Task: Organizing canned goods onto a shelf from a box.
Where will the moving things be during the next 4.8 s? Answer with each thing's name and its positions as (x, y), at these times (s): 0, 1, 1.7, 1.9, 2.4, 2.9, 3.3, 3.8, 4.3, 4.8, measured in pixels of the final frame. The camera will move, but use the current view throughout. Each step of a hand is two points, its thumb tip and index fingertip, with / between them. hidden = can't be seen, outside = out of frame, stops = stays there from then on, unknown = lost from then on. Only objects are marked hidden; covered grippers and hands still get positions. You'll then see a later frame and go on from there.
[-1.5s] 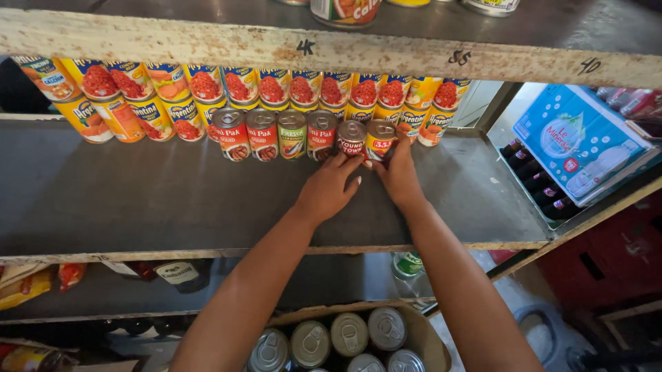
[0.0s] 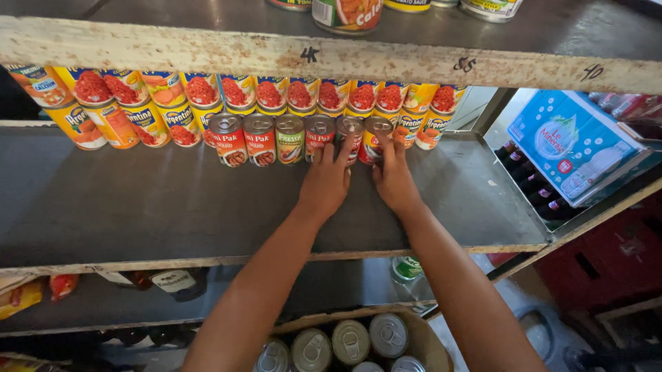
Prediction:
dark red Young's Town can: (350, 138) (346, 142) (347, 153) stops
green Fresca tuna can with orange picture: (346, 14) (346, 14) (346, 14) outside outside outside outside outside hidden hidden
dark green Young's Town sardine can: hidden hidden hidden hidden hidden hidden hidden outside (305, 244) (303, 231)
orange-red Uni Pak squid can: hidden hidden hidden hidden outside outside outside (390, 233) (367, 220) (364, 214)
white and green Young's Town can: (490, 9) (490, 9) (490, 9) (490, 9) outside outside outside outside hidden hidden
left hand: (347, 173)/(349, 132) (343, 132)/(350, 125) (381, 94)/(427, 31) outside outside outside outside (314, 236)/(273, 168) (314, 231)/(291, 189) (321, 238)/(294, 201)
right hand: (377, 168)/(380, 131) (371, 162)/(384, 144) (370, 174)/(378, 146) (369, 181)/(373, 160) (494, 14)/outside outside outside (385, 241)/(441, 192) (356, 237)/(368, 189) (356, 236)/(372, 203)

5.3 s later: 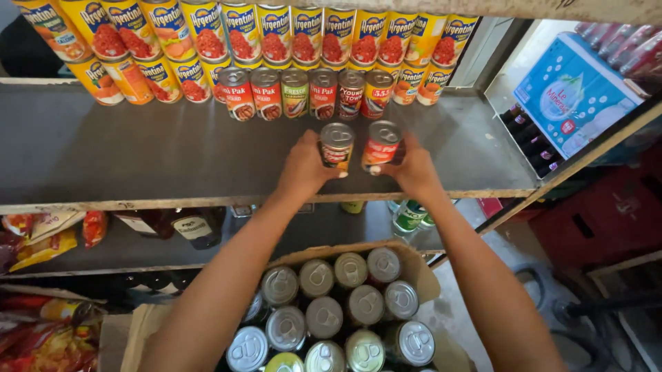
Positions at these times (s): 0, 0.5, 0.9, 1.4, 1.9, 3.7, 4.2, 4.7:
dark green Young's Town sardine can: (336, 148) (410, 114) (414, 102) (412, 96) (408, 94) (406, 99) stops
orange-red Uni Pak squid can: (381, 146) (439, 114) (436, 105) (434, 103) stops
left hand: (342, 172)/(320, 143) (411, 142)/(390, 110) (415, 129)/(395, 98) (406, 116)/(412, 83) (402, 111)/(405, 78) outside outside unknown
right hand: (377, 169)/(396, 141) (432, 136)/(450, 110) (430, 123)/(449, 103) (432, 121)/(455, 96) (427, 125)/(444, 103) (452, 126)/(441, 107) outside (564, 99)/outside

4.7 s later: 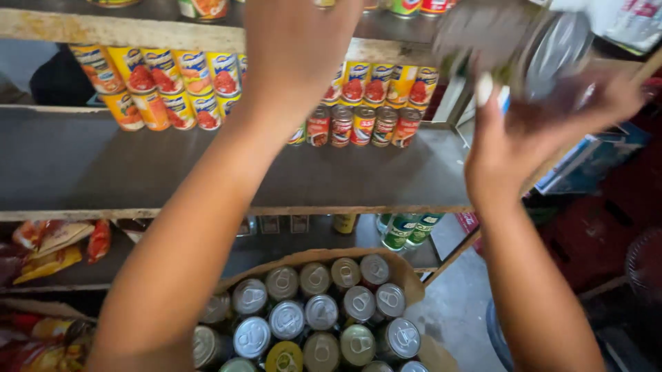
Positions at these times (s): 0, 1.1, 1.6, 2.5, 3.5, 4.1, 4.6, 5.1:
black Family's sardine can: hidden (205, 167) (210, 157) (204, 125) (203, 117) (199, 112) stops
white and green Young's Town can: (512, 50) (279, 167) (242, 155) (233, 128) (229, 126) (229, 120) (230, 114) (229, 111)
right hand: (478, 103)/(575, 84) (282, 186)/(288, 154) (241, 173)/(255, 142) (231, 148)/(247, 122) (234, 146)/(241, 140) (235, 145)/(239, 135) (237, 149)/(239, 128) (237, 145)/(234, 115)

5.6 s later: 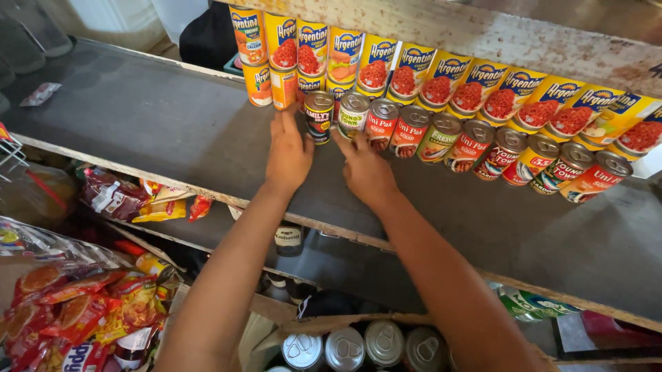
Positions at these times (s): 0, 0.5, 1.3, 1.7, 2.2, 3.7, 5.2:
orange-red Uni Pak squid can: hidden hidden hidden hidden outside (279, 179) (250, 111)
dark green Young's Town sardine can: hidden hidden hidden outside outside (334, 202) (296, 126)
left hand: (309, 138)/(299, 104) (319, 148)/(305, 114) (322, 150)/(330, 125) (320, 147)/(329, 116) outside (291, 192)/(257, 143) (265, 124)/(229, 105)
right hand: (349, 168)/(336, 129) (341, 173)/(325, 139) (340, 170)/(328, 133) (337, 170)/(323, 139) (329, 161)/(304, 138) (328, 206)/(352, 163) (291, 148)/(314, 123)

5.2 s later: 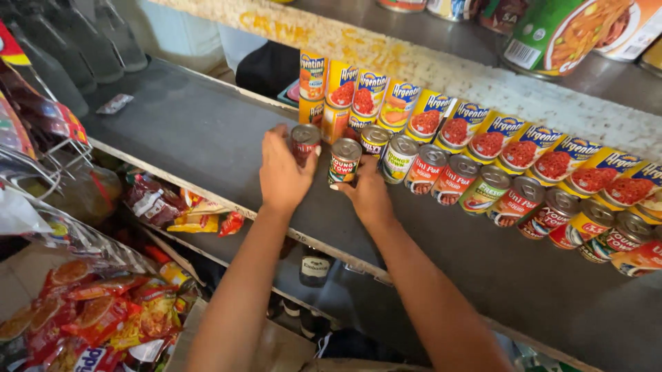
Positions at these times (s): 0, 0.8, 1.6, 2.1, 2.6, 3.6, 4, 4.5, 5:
orange-red Uni Pak squid can: (304, 145) (310, 152) (310, 152) (310, 152) (310, 152) (310, 152) (310, 152) (310, 156) (318, 135)
dark green Young's Town sardine can: (343, 163) (349, 149) (351, 142) (354, 141) (352, 139) (353, 140) (354, 138) (345, 145) (345, 145)
left hand: (316, 158)/(286, 137) (344, 183)/(334, 149) (348, 191)/(343, 157) (352, 185)/(341, 146) (348, 166)/(328, 132) (344, 177)/(336, 141) (348, 180)/(335, 141) (303, 181)/(283, 143) (309, 157)/(303, 136)
right hand: (335, 182)/(360, 161) (343, 190)/(348, 167) (345, 194)/(351, 162) (346, 190)/(352, 162) (346, 193)/(351, 162) (349, 190)/(355, 161) (348, 190)/(353, 164) (348, 195)/(342, 170) (344, 185)/(320, 158)

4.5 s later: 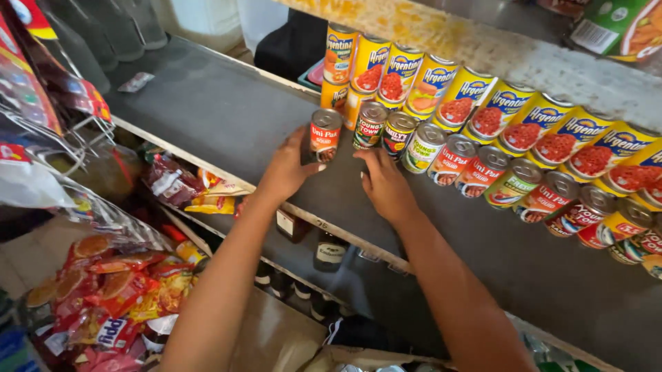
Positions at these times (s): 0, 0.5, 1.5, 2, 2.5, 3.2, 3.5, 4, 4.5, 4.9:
green Fresca tuna can with orange picture: (621, 29) (621, 29) (621, 29) (621, 29) (621, 29) outside outside outside outside hidden
orange-red Uni Pak squid can: (325, 135) (333, 115) (334, 113) (334, 119) stops
pale yellow 555 can: hidden hidden hidden outside outside outside outside outside hidden (594, 294)
left hand: (318, 162)/(298, 122) (324, 138)/(318, 115) (323, 138)/(320, 116) (308, 134)/(314, 101) unknown
right hand: (363, 177)/(358, 151) (358, 168)/(334, 138) (356, 167)/(338, 132) (398, 227)/(375, 182) outside outside outside outside unknown

